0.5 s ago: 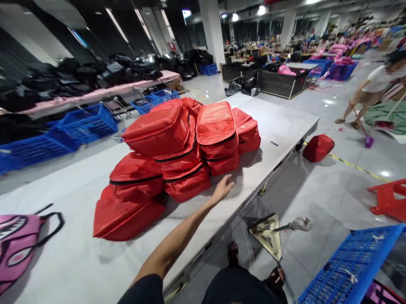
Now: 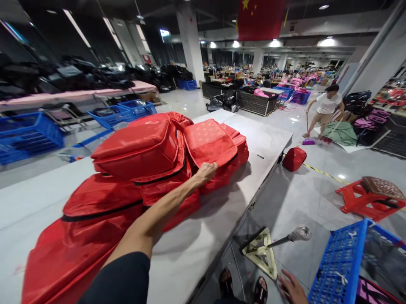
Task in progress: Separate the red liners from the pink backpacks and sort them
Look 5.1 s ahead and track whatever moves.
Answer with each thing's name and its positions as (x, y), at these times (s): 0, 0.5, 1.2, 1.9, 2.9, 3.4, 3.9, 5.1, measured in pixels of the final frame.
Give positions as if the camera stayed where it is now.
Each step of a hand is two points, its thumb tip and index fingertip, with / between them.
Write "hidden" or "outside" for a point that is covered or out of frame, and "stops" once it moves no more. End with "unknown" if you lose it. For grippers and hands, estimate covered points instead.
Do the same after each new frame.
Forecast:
pink backpack with red liner: (211, 148) (257, 198) (248, 198) (240, 195) (227, 200) (220, 221) (242, 228) (306, 216)
left hand: (221, 164)/(218, 168) (273, 229)/(275, 232) (248, 208)/(243, 213) (235, 225)/(231, 222) (200, 213)/(201, 217) (230, 241)/(233, 228) (242, 252)/(247, 246) (302, 202)/(293, 205)

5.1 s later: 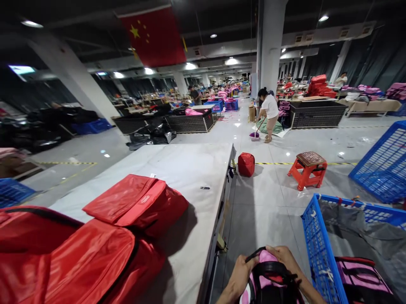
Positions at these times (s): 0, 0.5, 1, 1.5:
pink backpack with red liner: (270, 279) outside outside outside
left hand: (258, 256)/(250, 270) (259, 273)/(249, 294) (261, 277)/(252, 293) (229, 274)/(223, 292)
right hand: (265, 246)/(277, 259) (268, 255)/(281, 268) (303, 286)/(294, 288) (291, 276)/outside

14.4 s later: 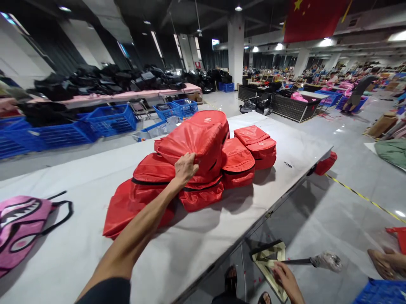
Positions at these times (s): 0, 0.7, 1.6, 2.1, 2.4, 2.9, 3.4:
pink backpack with red liner: (193, 142) (256, 218) (253, 198) (265, 201) (249, 211) (270, 228) (301, 290)
left hand: (199, 162)/(199, 157) (224, 249)/(224, 235) (247, 202)/(240, 201) (259, 204)/(254, 202) (235, 208)/(233, 204) (255, 208)/(250, 208) (318, 286)/(326, 247)
right hand: (268, 250)/(270, 255) (279, 213)/(275, 222) (265, 214)/(263, 203) (280, 213)/(280, 207) (269, 236)/(272, 250) (279, 225)/(280, 207) (349, 298)/(345, 302)

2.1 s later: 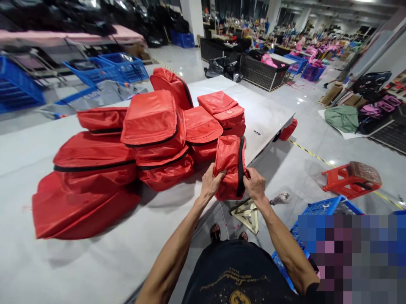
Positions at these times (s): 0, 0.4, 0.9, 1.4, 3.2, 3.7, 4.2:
pink backpack with red liner: (230, 166) (216, 179) (234, 187) (258, 224) (280, 206) (274, 193) (266, 202)
left hand: (223, 169)/(220, 169) (199, 177)/(198, 174) (217, 172)/(214, 174) (270, 217)/(277, 191) (289, 181)/(276, 185) (271, 169)/(260, 172) (256, 181)/(250, 183)
right hand: (244, 174)/(245, 170) (237, 195)/(240, 204) (242, 184)/(242, 169) (288, 218)/(286, 222) (301, 211)/(300, 213) (304, 200)/(297, 209) (298, 191)/(294, 200)

